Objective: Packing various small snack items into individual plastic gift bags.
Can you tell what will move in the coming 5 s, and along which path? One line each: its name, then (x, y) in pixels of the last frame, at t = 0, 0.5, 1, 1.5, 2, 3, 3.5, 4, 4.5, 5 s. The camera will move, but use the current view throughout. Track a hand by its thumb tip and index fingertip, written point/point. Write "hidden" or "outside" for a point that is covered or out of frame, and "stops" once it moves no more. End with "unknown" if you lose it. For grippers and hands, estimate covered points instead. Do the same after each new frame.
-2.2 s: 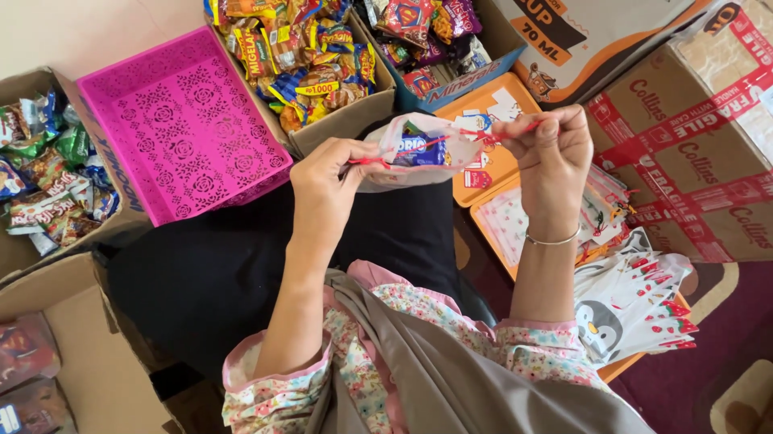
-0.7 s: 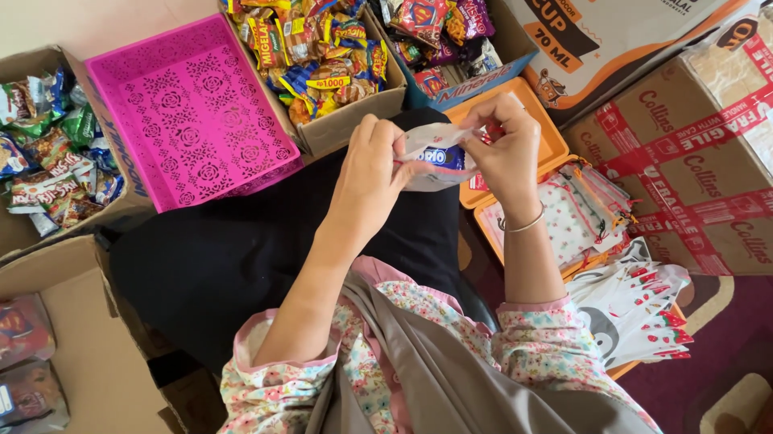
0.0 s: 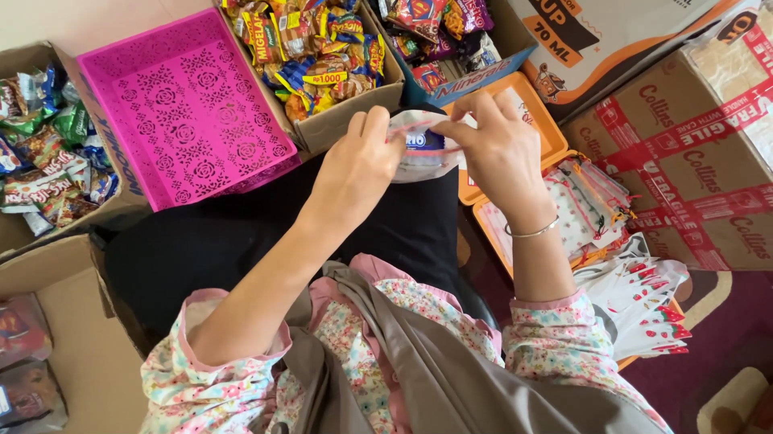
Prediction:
translucent drawstring gift bag with blue cookie pack: (422, 147) (417, 145) (418, 151) (420, 148) (418, 144) (437, 109) (428, 94) (426, 88) (435, 106) (429, 127)
red gift tag: (482, 151) (482, 151) (482, 151) (482, 151) (482, 151) (482, 151) (482, 151) (532, 122) (523, 123) (450, 158)
left hand: (397, 133)/(392, 148) (400, 128)/(387, 100) (372, 127)/(378, 117) (395, 140)/(394, 141) (362, 146)/(347, 138) (447, 101)/(445, 79) (439, 91)/(429, 76) (438, 88)/(428, 71) (445, 103)/(445, 83) (448, 126)/(436, 111)
right hand: (461, 119)/(442, 130) (432, 120)/(446, 104) (435, 124)/(442, 120) (460, 143)/(460, 126) (500, 139)/(503, 133) (532, 70)/(539, 60) (507, 135)/(510, 137) (538, 116)/(541, 113) (524, 116)/(534, 94) (448, 136)/(453, 109)

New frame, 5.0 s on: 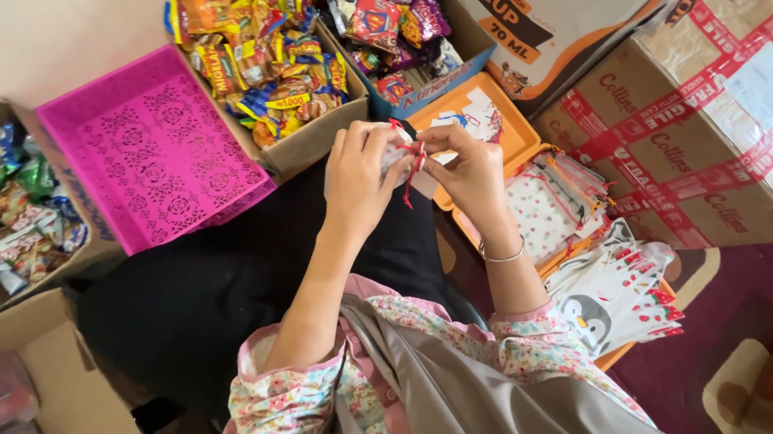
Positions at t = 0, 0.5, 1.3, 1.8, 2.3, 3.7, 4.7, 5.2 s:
translucent drawstring gift bag with blue cookie pack: (397, 157) (389, 175) (387, 227) (427, 213) (412, 233) (423, 214) (424, 189) (354, 153)
red gift tag: (424, 182) (433, 166) (421, 245) (397, 278) hidden hidden (458, 191) (361, 180)
left hand: (416, 155)/(401, 142) (391, 183)/(368, 157) (366, 172)/(350, 183) (411, 203)/(426, 199) (408, 186)/(417, 188) (418, 179)/(421, 178) (420, 174)/(413, 162) (334, 150)/(319, 135)
right hand: (419, 163)/(419, 137) (446, 149)/(446, 140) (459, 186)/(455, 198) (409, 170)/(403, 171) (413, 144)/(419, 142) (468, 176)/(457, 174) (495, 172)/(477, 159) (359, 264)/(351, 222)

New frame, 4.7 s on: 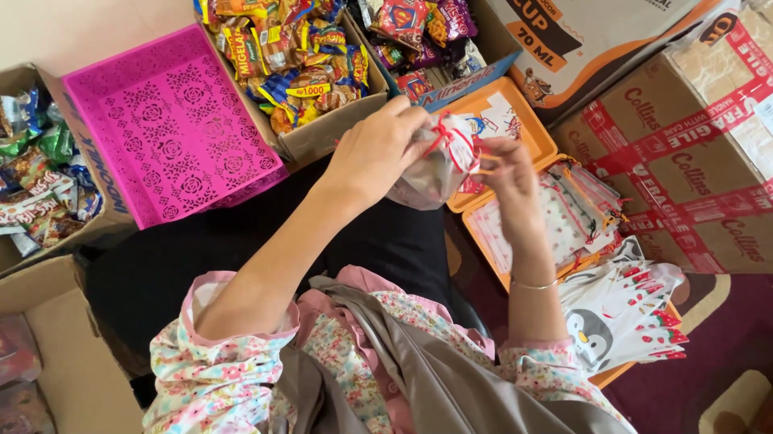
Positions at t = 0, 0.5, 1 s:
translucent drawstring gift bag with blue cookie pack: (435, 163) (369, 118) (127, 176)
red gift tag: (469, 169) (371, 149) (170, 195)
left hand: (432, 147)/(427, 135) (349, 114)/(337, 97) (89, 168)/(62, 163)
right hand: (507, 152)/(490, 139) (364, 231)/(361, 187) (387, 111)/(391, 123)

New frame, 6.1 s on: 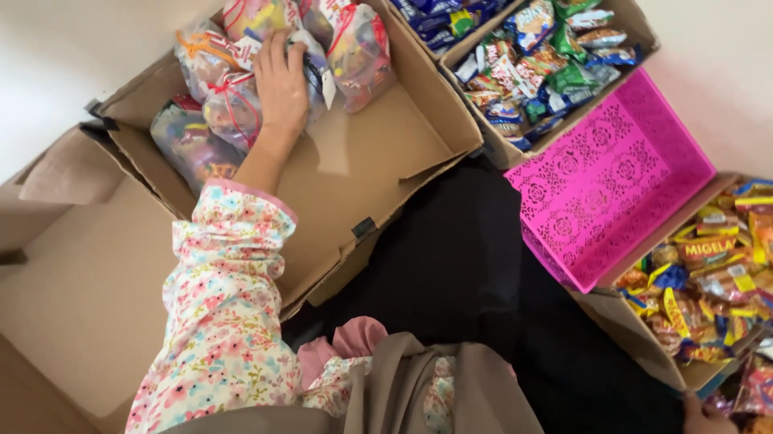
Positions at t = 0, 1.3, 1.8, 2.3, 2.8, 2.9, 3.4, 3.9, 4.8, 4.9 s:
red-dotted drawstring gift bag: hidden outside outside outside outside outside (687, 414) (695, 388) (641, 278) (641, 279)
red Superman snack packet: hidden (724, 377) (724, 377) (724, 377) (724, 377) (724, 377) (724, 377) outside (601, 270) hidden
left hand: (305, 63)/(303, 47) (497, 273)/(485, 268) (628, 410)/(634, 411) outside outside outside (704, 398)/(745, 399) (697, 366)/(761, 371) (639, 330)/(692, 332) (637, 320)/(689, 319)
right hand: (688, 389)/(697, 408) outside outside outside outside outside (743, 405)/outside outside (632, 327)/(641, 323) (649, 325)/(644, 323)

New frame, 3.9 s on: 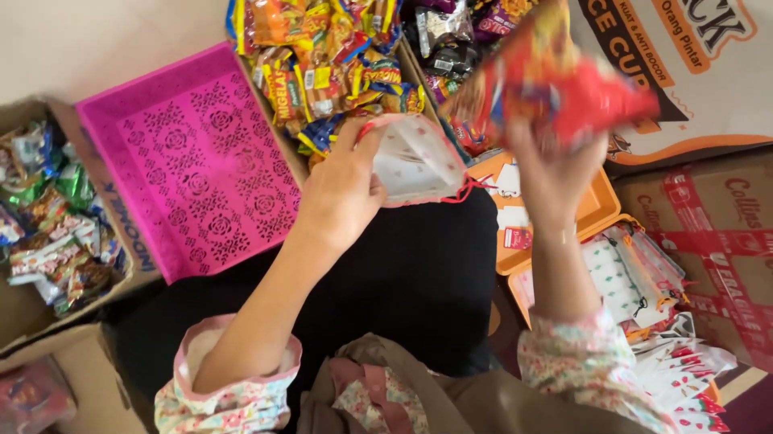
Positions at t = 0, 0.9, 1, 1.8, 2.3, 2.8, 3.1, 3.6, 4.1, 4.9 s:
red-dotted drawstring gift bag: (413, 159) (294, 170) (298, 167) (308, 173) (187, 204) outside outside outside outside outside
red Superman snack packet: (556, 87) (304, 174) hidden hidden hidden hidden hidden hidden hidden hidden
yellow snack packet: hidden hidden hidden (346, 60) (191, 215) outside outside hidden hidden outside
left hand: (367, 185)/(380, 127) (329, 218)/(337, 170) (321, 214)/(325, 164) (271, 205)/(259, 153) (228, 239)/(197, 182) outside outside outside outside outside
right hand: (502, 119)/(547, 84) (346, 194)/(344, 183) (341, 185)/(339, 186) (339, 93)/(355, 50) (249, 210)/(213, 198) outside (38, 260)/(21, 250) outside outside outside

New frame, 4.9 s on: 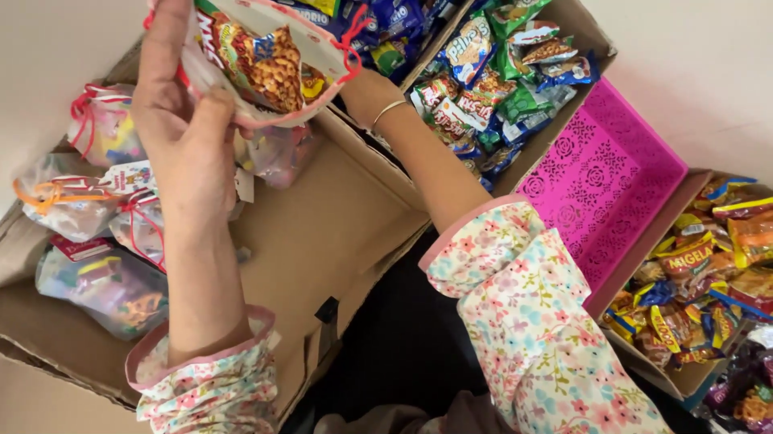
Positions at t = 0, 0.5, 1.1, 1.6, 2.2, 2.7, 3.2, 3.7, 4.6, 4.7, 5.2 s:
red-dotted drawstring gift bag: (263, 60) (397, 134) (672, 400) outside outside outside outside outside outside outside outside
peanut snack packet: (256, 63) (405, 141) (673, 417) outside hidden hidden hidden hidden hidden hidden hidden
blue cookie packet: hidden (537, 126) (690, 367) outside hidden hidden hidden hidden hidden hidden hidden
left hand: (226, 103)/(184, 2) (371, 170)/(392, 77) (631, 386)/(736, 365) outside outside outside outside outside outside outside outside
right hand: (361, 105)/(352, 97) (536, 157)/(576, 141) outside/(730, 426) outside outside outside outside outside outside outside outside

